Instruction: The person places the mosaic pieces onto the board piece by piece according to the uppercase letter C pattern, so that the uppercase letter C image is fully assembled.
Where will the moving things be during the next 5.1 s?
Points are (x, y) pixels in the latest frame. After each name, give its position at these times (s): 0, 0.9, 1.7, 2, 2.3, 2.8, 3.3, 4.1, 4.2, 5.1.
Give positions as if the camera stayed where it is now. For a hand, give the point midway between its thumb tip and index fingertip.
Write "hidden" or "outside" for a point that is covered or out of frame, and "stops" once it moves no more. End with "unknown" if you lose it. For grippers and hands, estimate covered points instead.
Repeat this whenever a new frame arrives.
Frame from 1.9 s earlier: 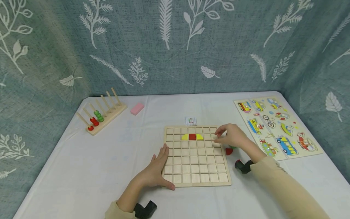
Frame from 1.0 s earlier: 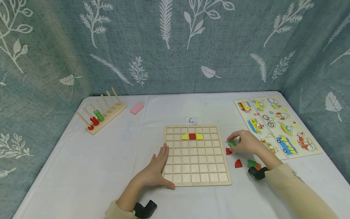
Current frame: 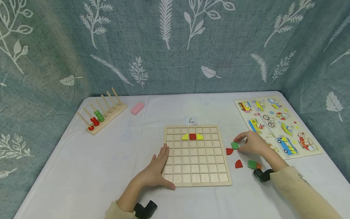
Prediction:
green square mosaic tile: (235, 146) (235, 146) (235, 144) (232, 144) (230, 143) (225, 142) (219, 140) (207, 138) (205, 138) (193, 141)
right hand: (227, 144) (226, 145) (227, 143) (224, 142) (222, 142) (217, 142) (212, 140) (200, 138) (198, 138) (187, 141)

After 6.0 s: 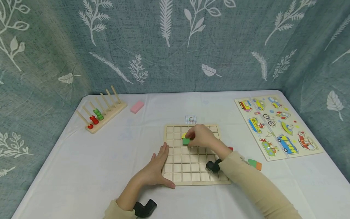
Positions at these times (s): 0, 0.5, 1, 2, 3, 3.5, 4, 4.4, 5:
right hand: (180, 141) (179, 142) (178, 142) (179, 142) (191, 145) (203, 146) (215, 151) (223, 154) (232, 156)

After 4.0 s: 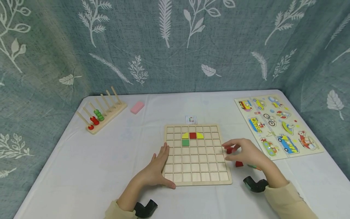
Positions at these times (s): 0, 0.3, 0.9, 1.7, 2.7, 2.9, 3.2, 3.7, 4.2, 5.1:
green square mosaic tile: (252, 166) (252, 166) (252, 166) (252, 166) (252, 163) (252, 163) (252, 162) (250, 161) (244, 159) (227, 156)
right hand: (215, 151) (223, 154) (232, 156) (241, 161) (242, 163) (242, 163) (243, 163) (241, 161) (234, 158) (219, 155)

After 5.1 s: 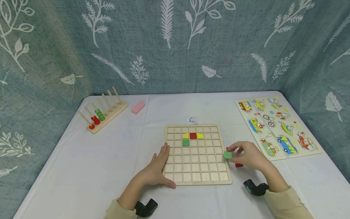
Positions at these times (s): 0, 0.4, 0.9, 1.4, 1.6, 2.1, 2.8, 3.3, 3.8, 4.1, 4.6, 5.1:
green square mosaic tile: (227, 155) (218, 153) (207, 151) (198, 151) (197, 150) (192, 149) (189, 150) (186, 150) stops
right hand: (219, 155) (211, 152) (200, 151) (192, 151) (190, 150) (185, 149) (183, 149) stops

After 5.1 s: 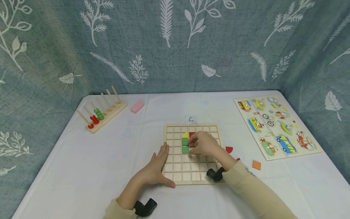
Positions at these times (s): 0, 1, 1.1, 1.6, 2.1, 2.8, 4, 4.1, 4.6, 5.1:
red quarter-circle mosaic tile: (229, 150) (229, 150) (229, 150) (229, 150) (229, 150) (229, 150) (228, 150) (227, 150) (217, 153) (206, 156)
right hand: (181, 148) (195, 146) (198, 146) (211, 147) (217, 148) (219, 148) (218, 149) (217, 149) (207, 151) (197, 155)

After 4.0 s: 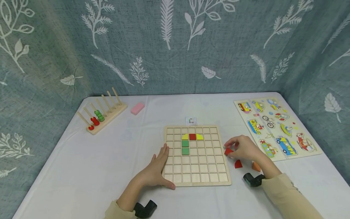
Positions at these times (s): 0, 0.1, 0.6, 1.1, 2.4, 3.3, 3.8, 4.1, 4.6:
red quarter-circle mosaic tile: (228, 151) (227, 152) (217, 154) (206, 158) (187, 159) stops
right hand: (218, 150) (217, 150) (207, 152) (197, 156) (180, 159) (178, 157) (179, 157) (179, 158) (182, 158)

